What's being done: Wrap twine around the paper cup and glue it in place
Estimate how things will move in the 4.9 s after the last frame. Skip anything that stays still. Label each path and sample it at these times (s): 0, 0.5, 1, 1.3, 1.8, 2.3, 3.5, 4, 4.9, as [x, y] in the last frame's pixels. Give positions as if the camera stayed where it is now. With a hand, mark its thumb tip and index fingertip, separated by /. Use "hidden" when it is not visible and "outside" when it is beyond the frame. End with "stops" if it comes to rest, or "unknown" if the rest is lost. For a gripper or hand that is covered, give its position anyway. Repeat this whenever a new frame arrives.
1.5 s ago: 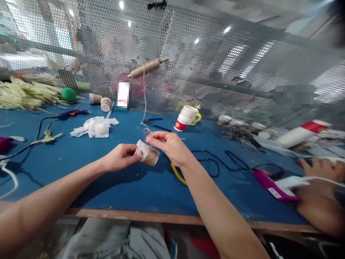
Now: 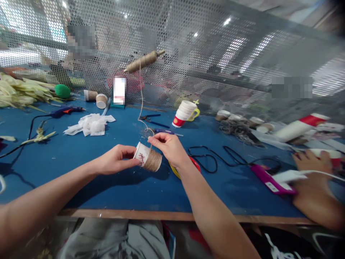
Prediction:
twine-wrapped paper cup: [148, 158] [148, 157] [147, 152] [139, 142] [137, 145] [140, 155] [135, 152] [133, 149] [132, 148]
blue hot glue gun: [169, 133] [169, 133] [169, 133] [169, 133] [169, 133] [169, 133] [168, 133] [163, 138] [158, 147]
strand of jute twine: [140, 114] [142, 112] [137, 109] [137, 109] [137, 109] [137, 109] [131, 107] stops
left hand: [141, 162]/[145, 161] [141, 162]/[144, 163] [140, 154]/[143, 153] [136, 144]/[137, 142] [136, 146]/[138, 142] [142, 157]/[141, 158] [135, 145]/[134, 153] [133, 140]/[133, 149] [132, 139]/[130, 149]
right hand: [148, 138]/[150, 143] [147, 141]/[150, 145] [155, 132]/[152, 136] [147, 141]/[147, 132] [142, 155]/[143, 139] [146, 144]/[138, 147] [169, 136]/[170, 137] [158, 149]/[160, 153] [157, 153]/[157, 157]

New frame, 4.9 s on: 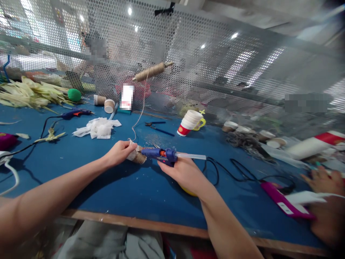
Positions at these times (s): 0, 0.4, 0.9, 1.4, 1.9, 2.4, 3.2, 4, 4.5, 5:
left hand: [137, 144]/[134, 155] [137, 144]/[135, 154] [137, 144]/[135, 154] [138, 146]/[137, 155] [138, 146]/[138, 155] [138, 148]/[138, 157] [139, 151]/[136, 159] [138, 151]/[136, 159] [138, 150]/[136, 158] [138, 148]/[136, 157]
right hand: [161, 161]/[161, 165] [162, 161]/[162, 164] [160, 163]/[160, 166] [163, 161]/[165, 165] [163, 161]/[165, 165] [163, 160]/[165, 164] [164, 159]/[169, 165] [165, 159]/[167, 163] [164, 159]/[167, 163] [163, 162]/[166, 167]

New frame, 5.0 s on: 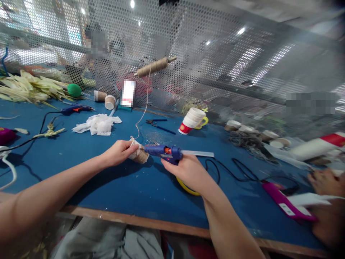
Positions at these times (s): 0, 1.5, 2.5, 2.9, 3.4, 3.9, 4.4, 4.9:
twine-wrapped paper cup: [139, 153] [139, 153] [139, 153] [140, 153] [145, 152] [147, 158] [146, 163] [146, 159]
blue hot glue gun: [167, 153] [167, 152] [169, 146] [167, 147] [175, 140] [176, 140] [178, 144] [178, 144]
left hand: [139, 146]/[136, 155] [139, 146]/[138, 155] [139, 148]/[137, 156] [139, 148]/[137, 156] [140, 150]/[140, 157] [143, 157]/[140, 163] [143, 164]/[138, 169] [145, 153]/[145, 161]
right hand: [164, 160]/[167, 165] [164, 160]/[165, 163] [164, 154]/[168, 160] [163, 154]/[169, 160] [168, 147]/[173, 151] [172, 140]/[174, 147] [138, 150]/[140, 147] [151, 144]/[154, 147]

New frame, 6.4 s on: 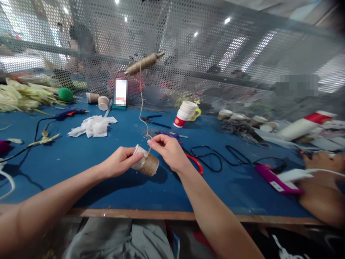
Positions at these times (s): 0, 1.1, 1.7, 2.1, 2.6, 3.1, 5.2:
twine-wrapped paper cup: [146, 162] [148, 161] [145, 150] [143, 149] [141, 149] [138, 151] [135, 151]
blue hot glue gun: [172, 136] [172, 136] [172, 136] [172, 136] [172, 136] [172, 136] [162, 151]
left hand: [143, 153]/[142, 164] [143, 159]/[140, 167] [139, 153]/[143, 156] [141, 156]/[144, 151] [143, 156]/[143, 147] [136, 141]/[140, 148] [134, 143]/[138, 147]
right hand: [148, 141]/[151, 145] [145, 146]/[149, 149] [153, 139]/[147, 145] [151, 141]/[147, 147] [149, 141]/[145, 148] [142, 157]/[143, 143] [160, 158]/[163, 163]

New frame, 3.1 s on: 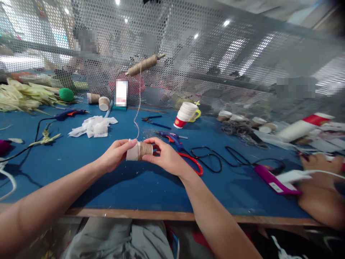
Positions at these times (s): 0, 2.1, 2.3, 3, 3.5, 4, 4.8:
blue hot glue gun: [172, 139] [163, 151] [163, 151] [161, 155] [162, 153] [165, 150] [166, 151]
right hand: [142, 157]/[143, 144] [161, 159]/[163, 163] [161, 158]/[160, 159] [161, 160]/[160, 162] [161, 160]/[161, 161] [163, 157]/[167, 162] [165, 158]/[167, 164]

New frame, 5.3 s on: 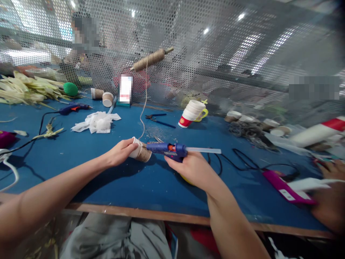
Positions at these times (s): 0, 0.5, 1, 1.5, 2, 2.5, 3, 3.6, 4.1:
right hand: [168, 158]/[171, 163] [168, 158]/[171, 163] [168, 154]/[175, 160] [168, 155]/[175, 161] [168, 154]/[175, 161] [169, 155]/[178, 165] [168, 156]/[179, 165] [168, 157]/[174, 165] [167, 161]/[171, 167]

